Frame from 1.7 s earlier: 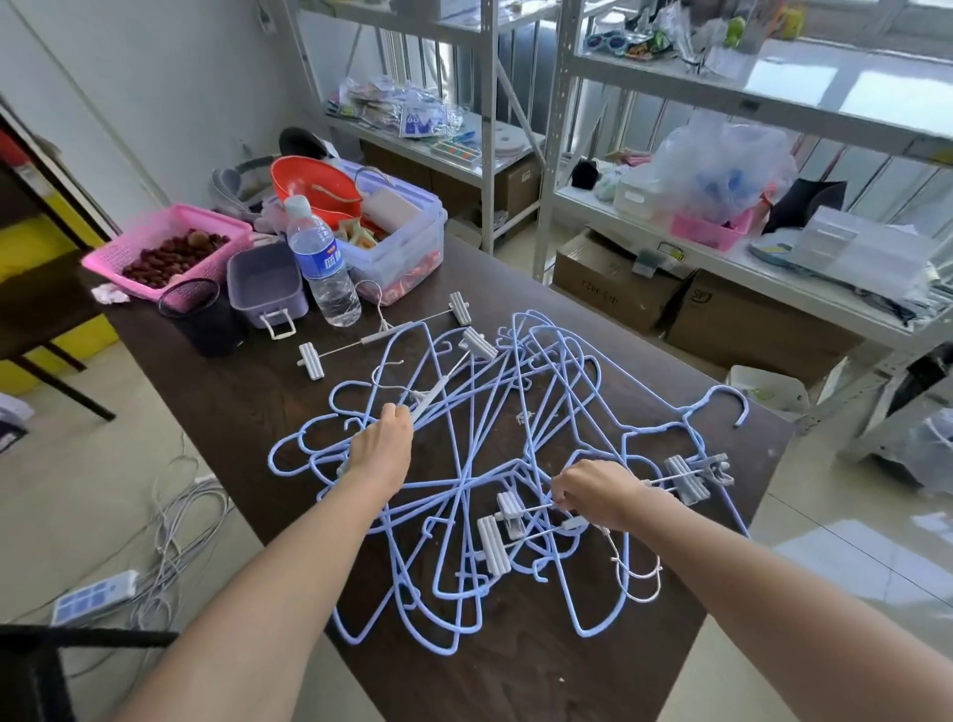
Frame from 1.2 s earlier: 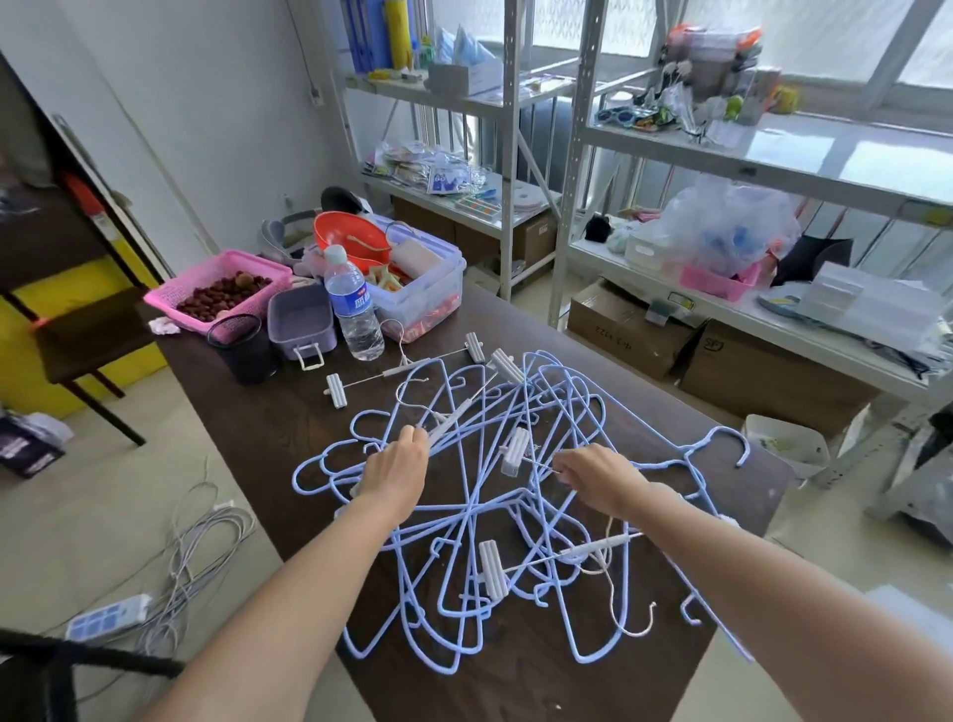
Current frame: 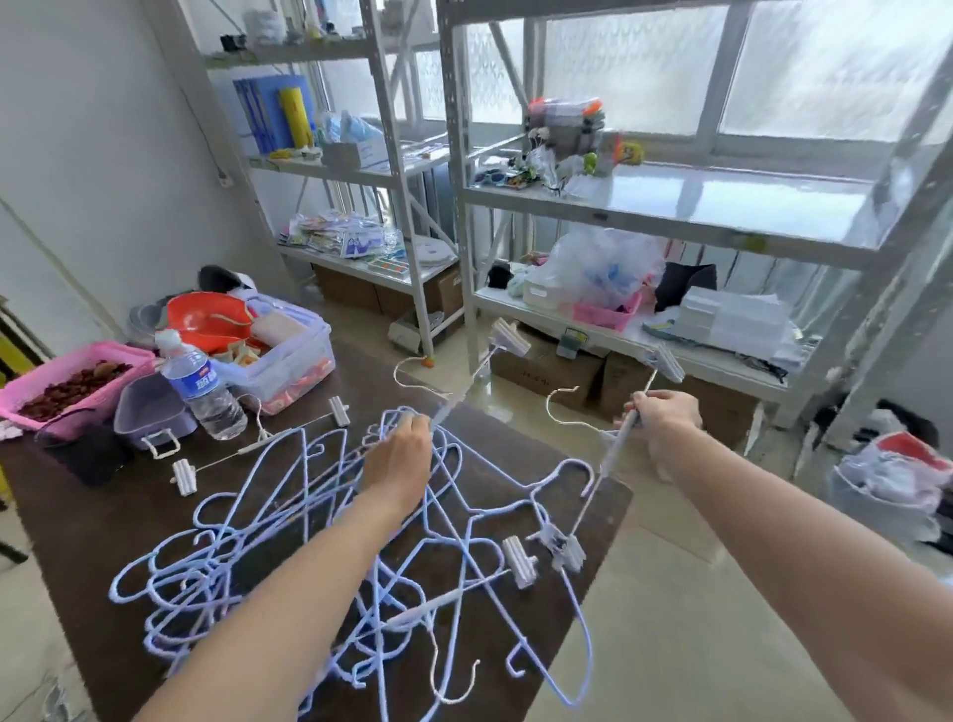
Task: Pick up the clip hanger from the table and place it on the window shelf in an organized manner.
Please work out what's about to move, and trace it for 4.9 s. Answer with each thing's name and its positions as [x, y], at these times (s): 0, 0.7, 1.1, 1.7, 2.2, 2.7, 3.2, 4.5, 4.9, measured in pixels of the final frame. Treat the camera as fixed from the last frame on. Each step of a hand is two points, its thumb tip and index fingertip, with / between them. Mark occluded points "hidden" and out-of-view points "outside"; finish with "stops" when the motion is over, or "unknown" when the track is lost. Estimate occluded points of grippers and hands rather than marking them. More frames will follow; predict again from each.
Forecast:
grey clip hanger: [444, 411] [706, 238] [696, 162] [642, 157] [632, 177] [633, 174] [635, 174] [627, 178] [628, 181]
grey clip hanger: [616, 444] [816, 251] [770, 167] [682, 156] [655, 183] [650, 186] [652, 180] stops
left hand: [417, 431]/[420, 427] [692, 244]/[691, 247] [683, 173]/[677, 174] [632, 167]/[627, 167] [624, 183]/[623, 186] [608, 179]/[608, 189] [619, 177]/[616, 185] [613, 187]/[612, 194] [617, 186]/[613, 193]
right hand: [631, 398]/[625, 399] [833, 217]/[847, 215] [785, 143]/[792, 138] [692, 145]/[695, 140] [661, 175]/[663, 169] [657, 180]/[659, 174] [657, 174]/[660, 172] [646, 183]/[648, 174] [650, 181]/[651, 175]

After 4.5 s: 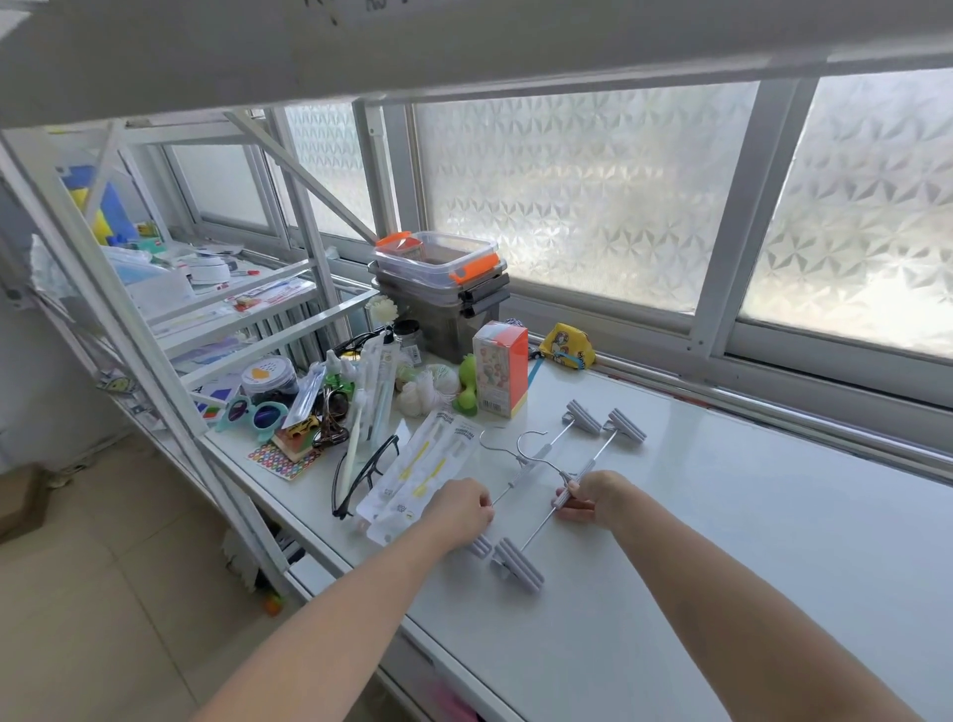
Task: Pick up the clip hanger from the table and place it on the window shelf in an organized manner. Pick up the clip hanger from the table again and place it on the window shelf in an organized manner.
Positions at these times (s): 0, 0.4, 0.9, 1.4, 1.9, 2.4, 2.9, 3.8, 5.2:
left hand: [482, 507]/[484, 514] [491, 505]/[488, 510] [491, 507]/[479, 520] [495, 525]/[488, 518] [495, 521]/[483, 515] [479, 538]/[464, 529] [481, 484]/[461, 492] unknown
right hand: [567, 496]/[565, 493] [575, 500]/[572, 500] [580, 471]/[593, 488] [601, 469]/[601, 477] [538, 456]/[537, 456] [523, 479]/[509, 480] [512, 464]/[506, 450] unknown

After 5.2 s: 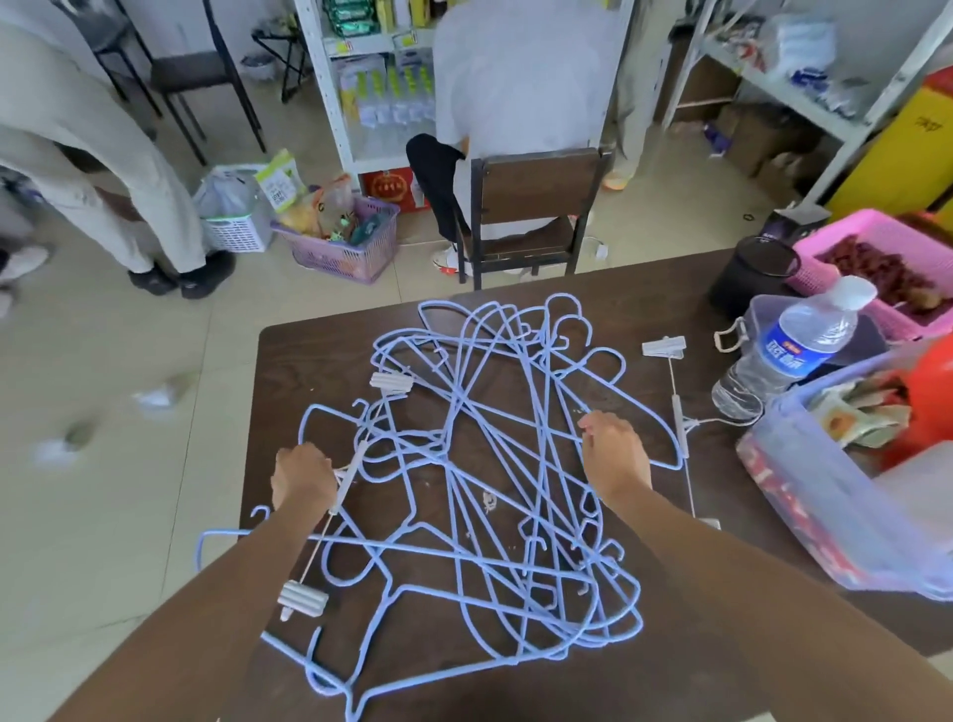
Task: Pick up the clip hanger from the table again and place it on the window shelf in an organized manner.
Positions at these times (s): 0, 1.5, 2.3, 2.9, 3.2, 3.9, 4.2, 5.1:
grey clip hanger: [347, 479] [500, 482] [497, 480] [528, 466] [666, 692] hidden hidden hidden
grey clip hanger: [681, 427] [677, 422] [681, 419] [689, 444] outside hidden hidden hidden
left hand: [319, 460]/[311, 464] [505, 405]/[505, 397] [482, 451]/[470, 456] [529, 427]/[530, 428] [689, 630]/[695, 660] unknown
right hand: [595, 431]/[584, 420] [694, 452]/[681, 440] [696, 431]/[695, 440] [696, 464]/[676, 487] outside unknown

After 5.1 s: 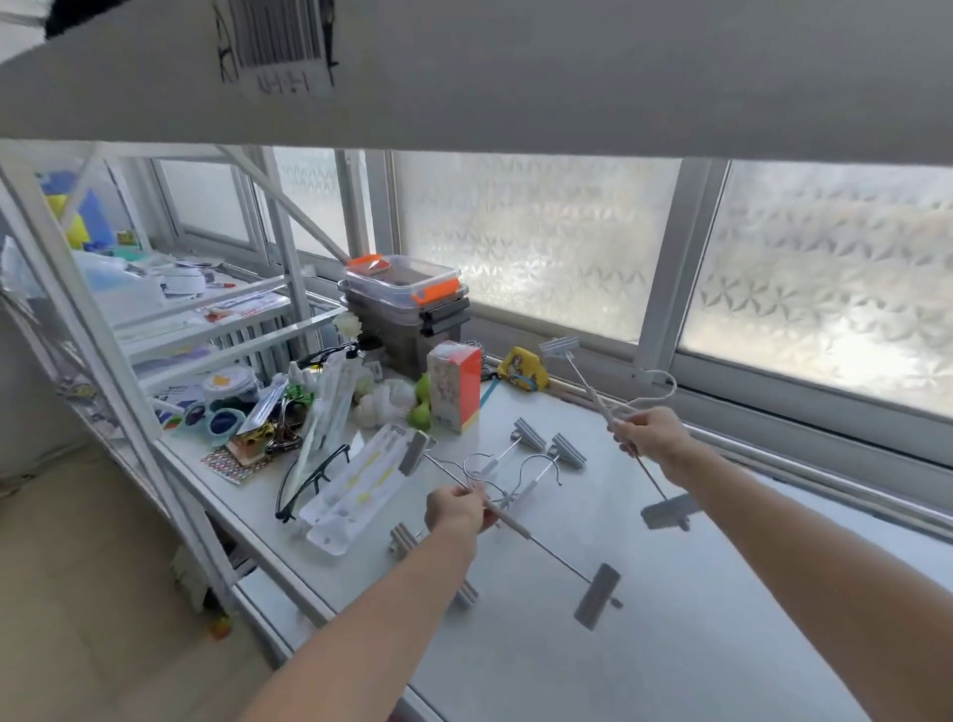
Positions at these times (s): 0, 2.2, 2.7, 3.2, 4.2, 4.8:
grey clip hanger: [505, 518] [570, 525] [566, 524] [566, 524] [567, 524] [545, 513]
grey clip hanger: [612, 418] [645, 425] [617, 433] [618, 448] [648, 473] [638, 483]
left hand: [482, 487]/[482, 496] [578, 575]/[605, 560] [508, 501]/[495, 490] [501, 540]/[489, 547] [554, 544]/[537, 552] [515, 541]/[512, 548]
right hand: [610, 425]/[605, 434] [648, 436]/[644, 445] [620, 444]/[617, 454] [624, 460]/[621, 475] [657, 485]/[654, 497] [652, 500]/[651, 510]

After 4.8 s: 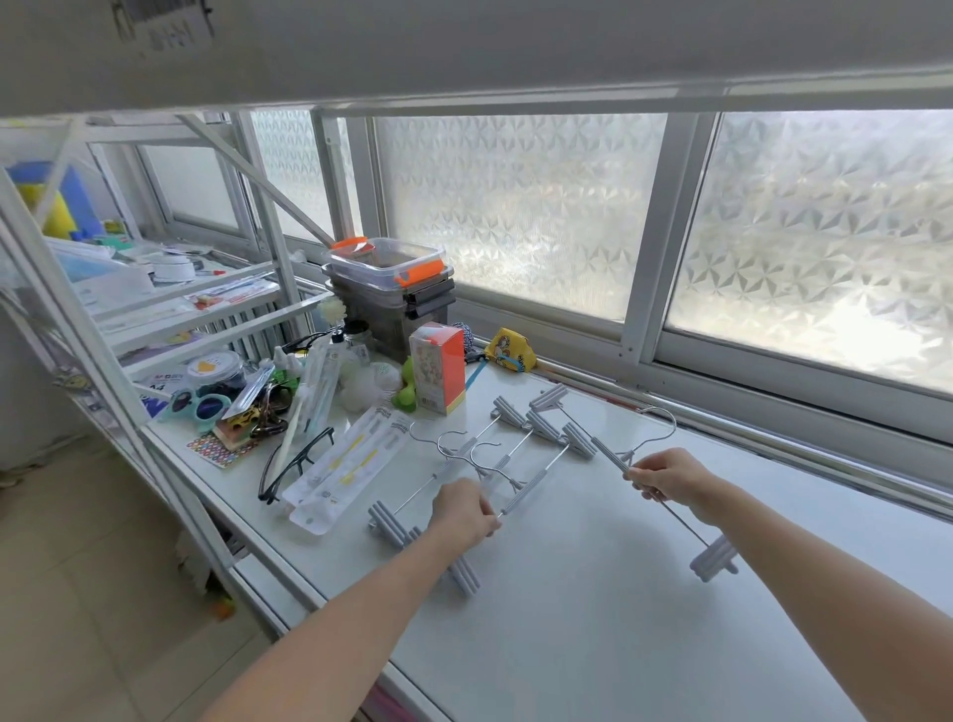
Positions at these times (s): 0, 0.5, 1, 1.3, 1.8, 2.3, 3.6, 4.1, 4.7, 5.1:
grey clip hanger: [616, 459] [621, 473] [588, 500] [570, 509] [563, 509] [576, 483] [589, 440] [610, 444] [558, 505] [562, 509]
left hand: [494, 517]/[492, 524] [442, 468]/[442, 476] [399, 464]/[403, 473] [376, 461]/[380, 473] [383, 475]/[387, 484] [417, 466]/[421, 478] [435, 481]/[437, 489] [427, 482]/[436, 484] [413, 490]/[421, 494] [404, 474]/[401, 454]
right hand: [630, 475]/[628, 485] [636, 480]/[635, 490] [617, 477]/[596, 494] [589, 474]/[571, 496] [578, 481]/[566, 495] [592, 469]/[577, 477] [588, 451]/[575, 455] [591, 455]/[584, 460] [540, 515]/[546, 522] [597, 444]/[622, 447]

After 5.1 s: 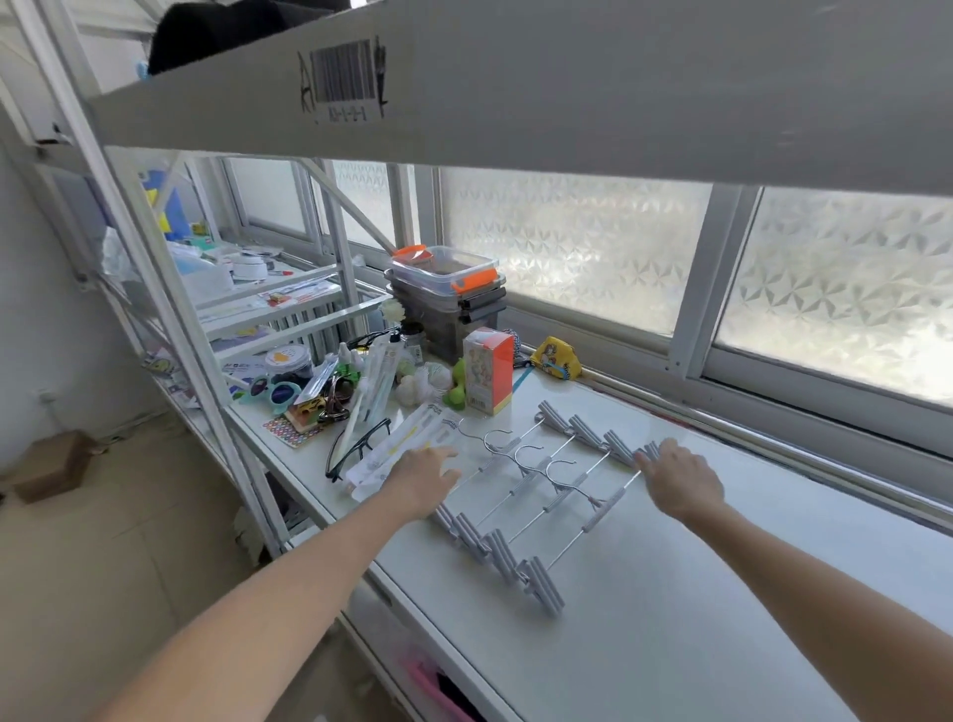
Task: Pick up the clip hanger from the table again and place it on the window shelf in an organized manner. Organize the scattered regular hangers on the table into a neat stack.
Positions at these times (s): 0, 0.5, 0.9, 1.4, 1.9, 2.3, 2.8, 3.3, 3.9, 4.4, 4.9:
left hand: [456, 463]/[453, 447] outside unknown
right hand: [639, 450]/[664, 456] [173, 572]/[192, 499] unknown

